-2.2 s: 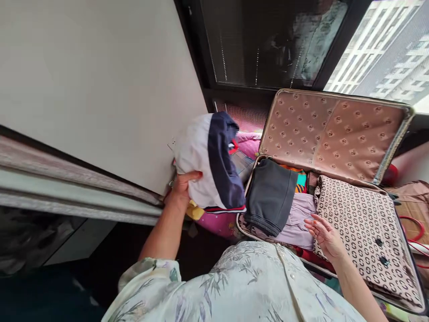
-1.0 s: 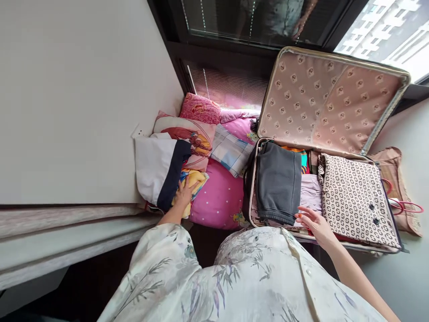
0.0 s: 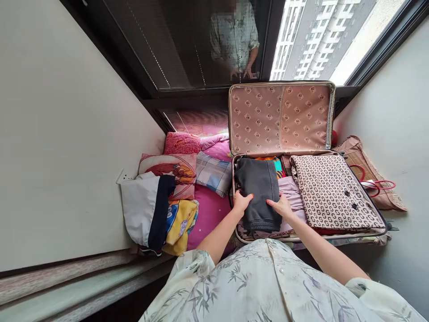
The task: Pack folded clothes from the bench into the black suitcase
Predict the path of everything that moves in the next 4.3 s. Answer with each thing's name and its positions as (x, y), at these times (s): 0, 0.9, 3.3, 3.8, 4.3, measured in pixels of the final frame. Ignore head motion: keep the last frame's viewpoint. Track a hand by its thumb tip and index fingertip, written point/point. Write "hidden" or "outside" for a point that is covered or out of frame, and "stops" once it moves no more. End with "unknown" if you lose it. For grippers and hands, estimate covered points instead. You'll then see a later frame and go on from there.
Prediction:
dark grey folded pants: (259, 192) (282, 185) (212, 218) (212, 218) hidden
blue-grey plaid cloth: (214, 173) (214, 173) hidden hidden (213, 161)
left hand: (255, 196)/(246, 190) (281, 211)/(291, 196) unknown
right hand: (267, 200)/(275, 195) (276, 200)/(274, 194) (239, 214)/(238, 212) (251, 209)/(251, 211) (245, 211)/(246, 213)

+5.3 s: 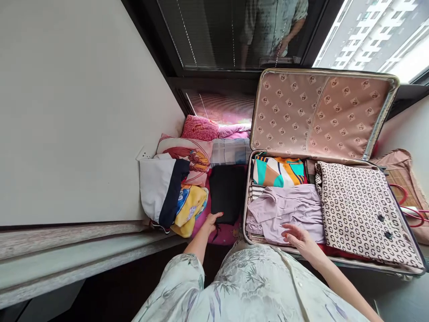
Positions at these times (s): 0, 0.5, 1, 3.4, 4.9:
beige patterned garment with black buttons: (362, 213) (362, 213) (351, 208) (164, 188) (163, 186)
right hand: (285, 234)/(281, 228) (358, 232)/(352, 225) (379, 215)/(393, 213) (190, 226)/(197, 210) (322, 237)/(320, 230)

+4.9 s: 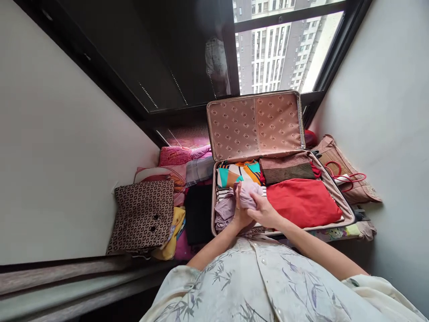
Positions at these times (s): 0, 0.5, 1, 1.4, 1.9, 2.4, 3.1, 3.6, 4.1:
lilac collared shirt: (245, 201) (181, 159) (198, 166) stops
red garment: (303, 202) (303, 202) (303, 202) (303, 202) (299, 200) (299, 198) (292, 192) (297, 200) (296, 200)
red and white striped garment: hidden hidden hidden hidden hidden (349, 180) (349, 180) (333, 189) (330, 191)
right hand: (250, 208)/(249, 203) (250, 207)/(251, 201) (271, 216)/(273, 213) (296, 210)/(297, 205) (314, 206)/(330, 197) (322, 206)/(323, 203) (299, 208)/(294, 205) (318, 195)/(319, 182) (321, 194)/(322, 187)

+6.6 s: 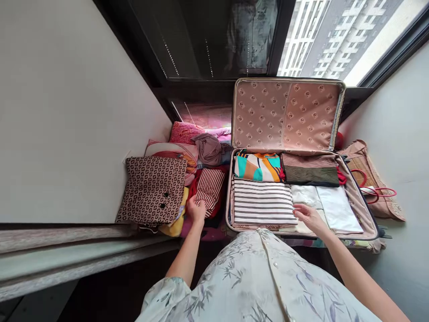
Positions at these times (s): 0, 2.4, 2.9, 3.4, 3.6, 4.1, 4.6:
red garment: (194, 190) (222, 194) (222, 194) hidden hidden hidden hidden
brown two-tone ribbed sweater: (310, 169) (281, 155) (158, 212) (206, 197) (208, 195) stops
teal, orange and white garment: (257, 167) (264, 185) (155, 257) (199, 170) stops
white shirt with dark stripes: (263, 202) (263, 202) (263, 202) (263, 202) (263, 202) (263, 202) (269, 192)
left hand: (203, 200)/(200, 196) (279, 165)/(278, 155) (137, 226)/(153, 205) (194, 183)/(193, 179) (209, 189)/(208, 181) (248, 219)/(254, 210) unknown
right hand: (292, 211)/(291, 208) (266, 191)/(260, 159) (270, 200)/(261, 190) (267, 212)/(262, 205) (278, 217)/(277, 210) (288, 224)/(280, 204) (284, 223)/(279, 205)

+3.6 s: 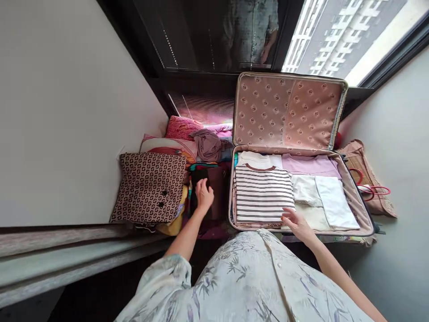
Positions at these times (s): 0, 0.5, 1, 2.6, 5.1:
white shirt with dark stripes: (263, 194) (263, 194) (264, 190) (208, 190) (194, 192)
off-white folded garment: (259, 160) (259, 160) (259, 160) (259, 160) (259, 171)
left hand: (210, 188)/(209, 180) (250, 217)/(256, 208) unknown
right hand: (281, 216)/(279, 209) (288, 222)/(281, 202) (285, 221)/(281, 203) (198, 204)/(189, 177) unknown

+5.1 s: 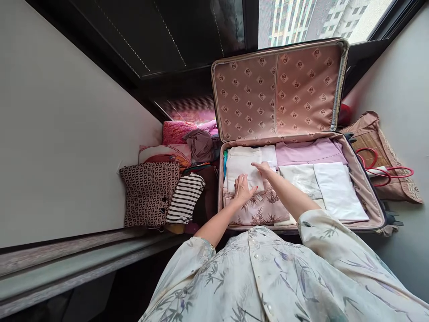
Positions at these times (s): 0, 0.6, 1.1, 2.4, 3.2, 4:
off-white folded garment: (246, 168) (249, 168) (253, 204) (276, 204) stops
bright white folded garment: (339, 191) (339, 191) (339, 191) (394, 172) (420, 183) outside
left hand: (255, 187)/(248, 175) (232, 170)/(236, 159) (240, 218)/(244, 208) (295, 167)/(289, 162) (363, 157)/(358, 157) (383, 170)/(355, 168)

